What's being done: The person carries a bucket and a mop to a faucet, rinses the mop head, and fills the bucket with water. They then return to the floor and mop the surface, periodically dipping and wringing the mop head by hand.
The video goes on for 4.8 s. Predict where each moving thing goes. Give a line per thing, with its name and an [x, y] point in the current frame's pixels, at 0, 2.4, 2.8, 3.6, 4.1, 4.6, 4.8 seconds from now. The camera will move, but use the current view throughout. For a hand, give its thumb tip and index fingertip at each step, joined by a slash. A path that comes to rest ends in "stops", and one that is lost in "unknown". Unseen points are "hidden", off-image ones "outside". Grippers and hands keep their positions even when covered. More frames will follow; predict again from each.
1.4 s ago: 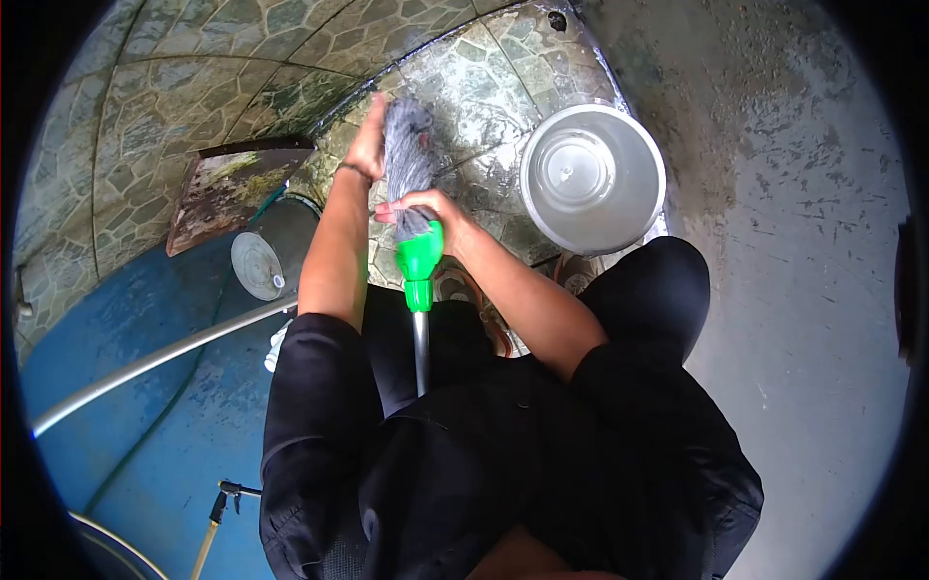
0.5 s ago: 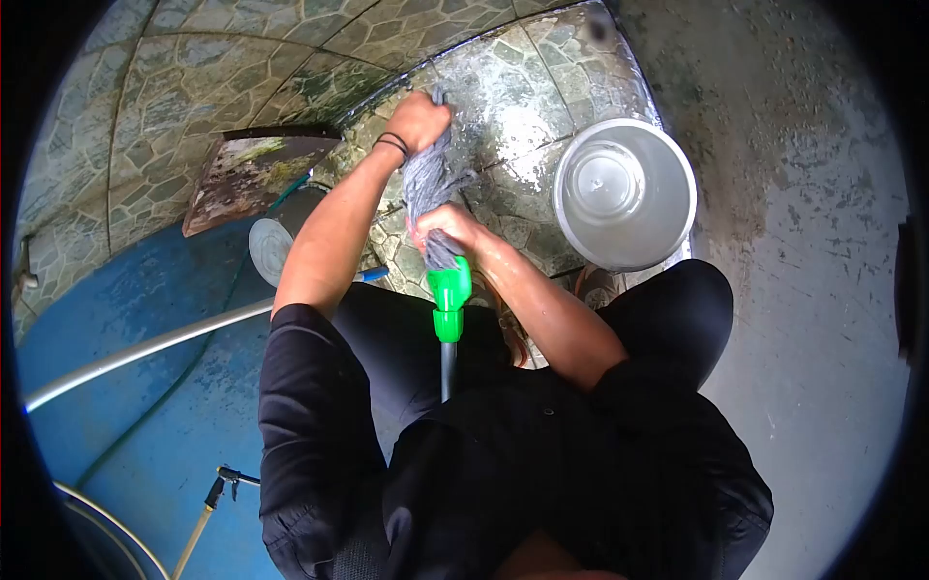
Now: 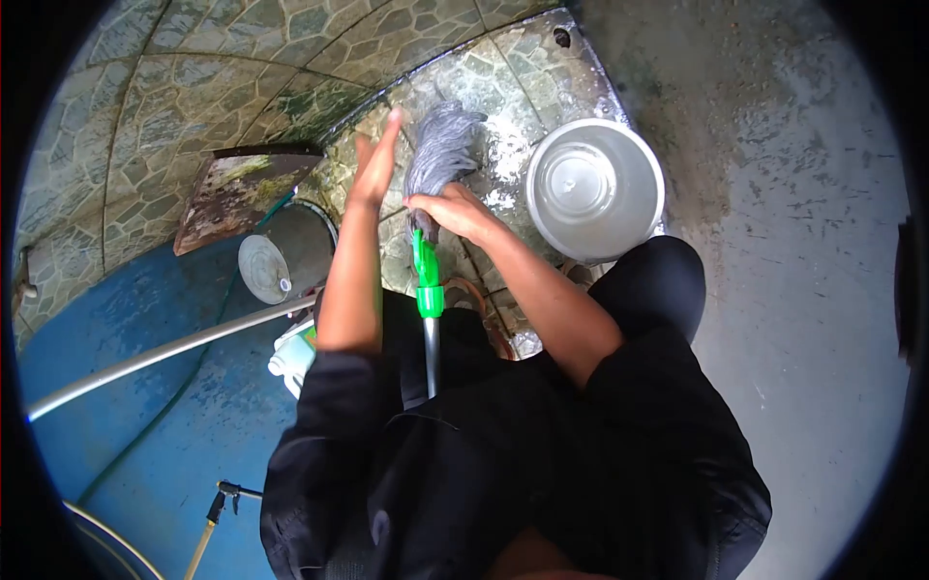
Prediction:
string mop with green clamp and metal pole: [427, 267] hidden [352, 192] [362, 183] stops

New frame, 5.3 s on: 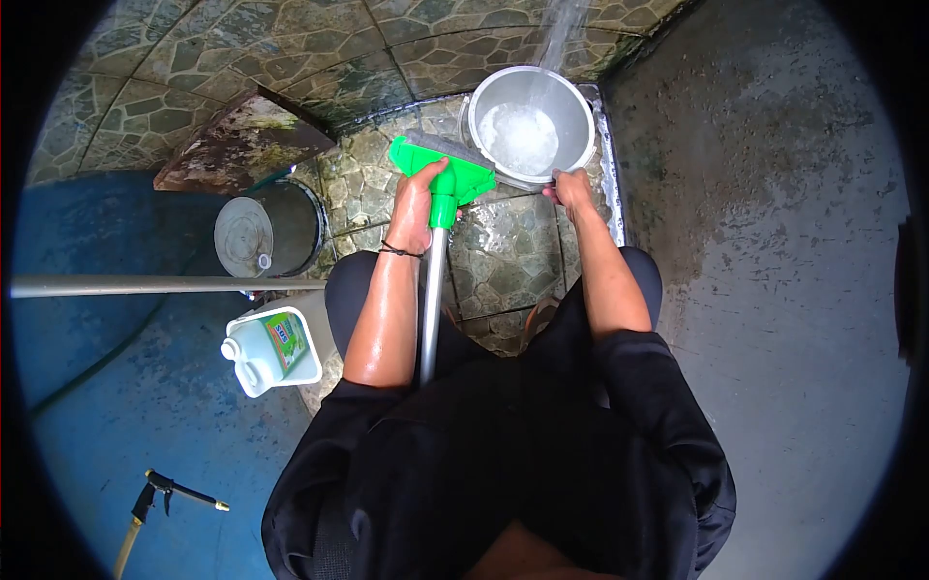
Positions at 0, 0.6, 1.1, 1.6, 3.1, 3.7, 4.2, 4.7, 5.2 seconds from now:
right hand: [555, 171]/[553, 177] [544, 160]/[542, 158] [543, 156]/[545, 155] [544, 157]/[542, 154] [543, 157]/[543, 153] [559, 169]/[583, 173] [567, 434]/[563, 406] [520, 355]/[505, 285] [546, 149]/[544, 146]

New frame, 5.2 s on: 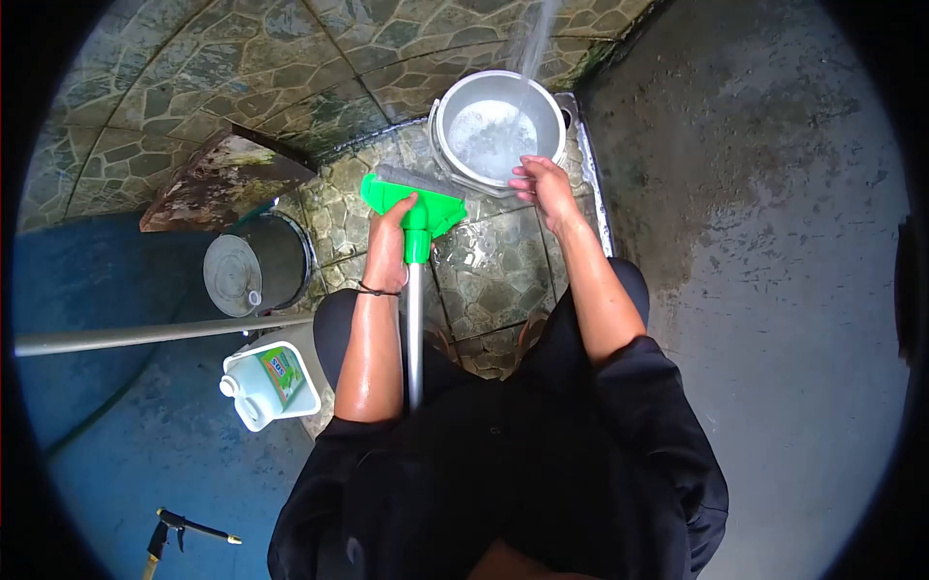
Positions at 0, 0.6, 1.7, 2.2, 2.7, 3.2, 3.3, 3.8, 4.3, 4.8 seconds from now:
right hand: [523, 168]/[521, 164] [513, 168]/[509, 170] [511, 168]/[508, 172] [511, 169]/[507, 172] [515, 165]/[508, 169] [522, 71]/[503, 78] [525, 72]/[507, 79] [543, 44]/[530, 63] [554, 145]/[572, 134] [550, 170]/[567, 159]

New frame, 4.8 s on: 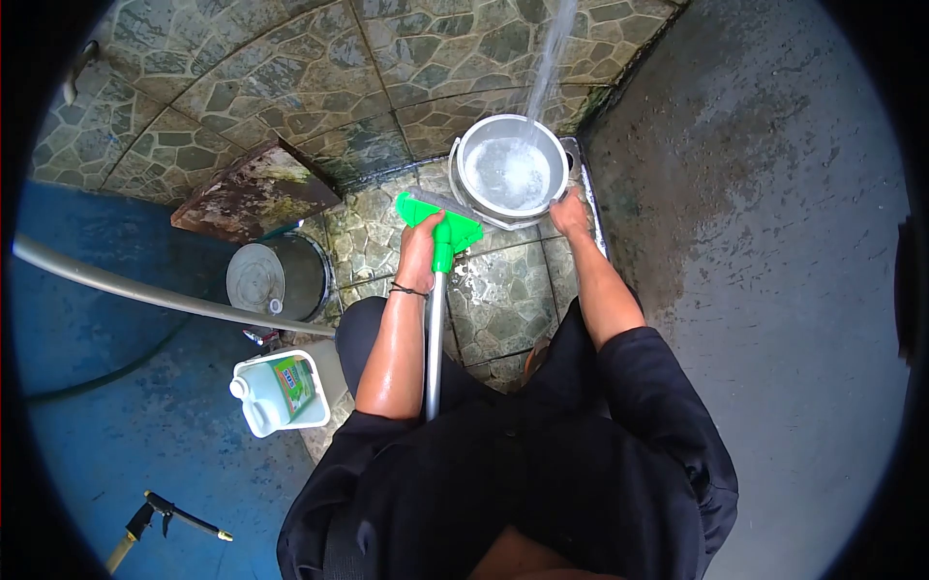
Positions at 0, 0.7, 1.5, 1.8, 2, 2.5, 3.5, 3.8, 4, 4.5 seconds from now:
string mop with green clamp and metal pole: [441, 226] [438, 213] [525, 181] [536, 157] [537, 165] [595, 125] outside outside [410, 23] [395, 138]
left hand: [442, 210]/[449, 216] [435, 203]/[453, 212] [508, 164]/[517, 186] [514, 260]/[501, 268] [514, 291]/[510, 294] [540, 372]/[527, 358] [536, 321]/[518, 331] [501, 329]/[489, 332] [467, 386]/[444, 391] [373, 356]/[404, 347]
right hand: [555, 201]/[570, 192] [550, 201]/[565, 195] [496, 269]/[489, 285] [504, 215]/[493, 235] [502, 210]/[494, 226] [515, 223]/[513, 230] [587, 58]/[577, 101] unknown

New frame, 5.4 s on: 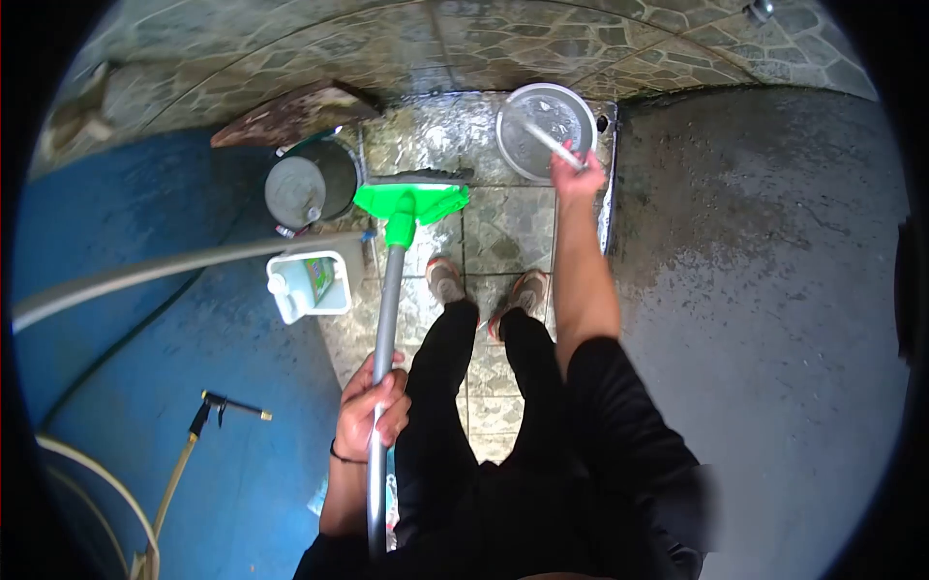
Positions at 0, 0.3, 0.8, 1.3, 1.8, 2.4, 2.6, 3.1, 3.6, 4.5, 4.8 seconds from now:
string mop with green clamp and metal pole: [406, 207] [338, 298] [344, 468] [409, 533] [471, 541] [488, 578] outside outside outside outside outside
light grey plastic bucket: [546, 132] [542, 189] [523, 359] [480, 402] [418, 466] [446, 560] [450, 563] [454, 569] [466, 579] [461, 568] [466, 567]
left hand: [384, 376]/[401, 359] [347, 444]/[363, 433] [401, 526]/[399, 515] [453, 544]/[455, 543] [499, 542]/[504, 546] [503, 579]/[504, 575] outside outside outside outside outside
right hand: [588, 155]/[578, 155] [581, 169]/[583, 175] [546, 313]/[552, 319] [454, 404]/[472, 393] [427, 486]/[422, 468] [433, 561]/[437, 558] [438, 562]/[445, 558] [448, 572]/[452, 564] [460, 577]/[463, 573] [461, 570]/[458, 565] [463, 570]/[462, 566]

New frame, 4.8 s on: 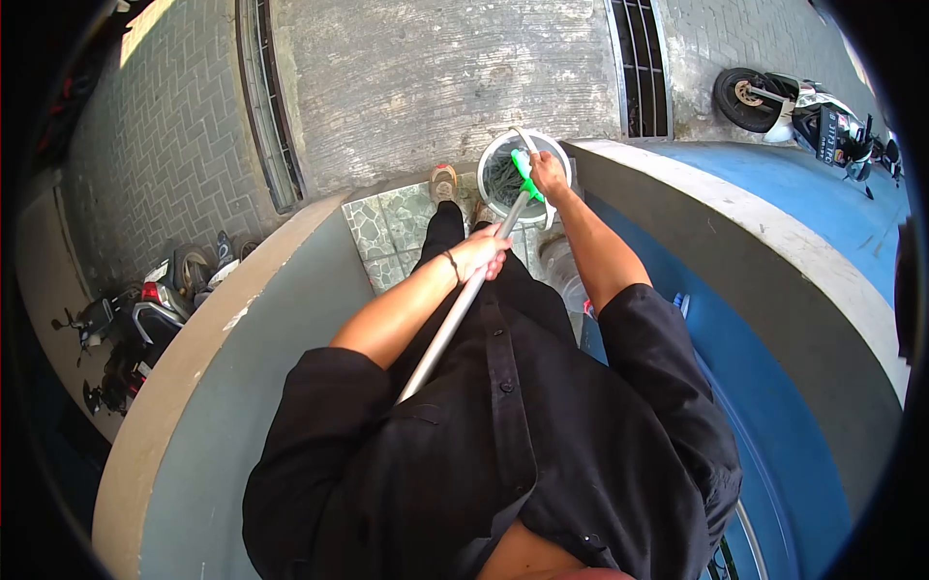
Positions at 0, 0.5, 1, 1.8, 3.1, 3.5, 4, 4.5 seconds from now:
string mop with green clamp and metal pole: [528, 178] [548, 108] [618, 38] outside hidden hidden hidden hidden
light grey plastic bucket: [521, 177] [525, 131] [588, 64] [679, 11] [805, 22] hidden hidden hidden
left hand: [511, 241]/[511, 232] [462, 239]/[469, 240] [550, 70]/[554, 73] outside unknown
right hand: [533, 155]/[533, 159] [561, 107]/[553, 115] [608, 55]/[605, 62] [703, 25]/[694, 27] [811, 29]/[805, 28] unknown

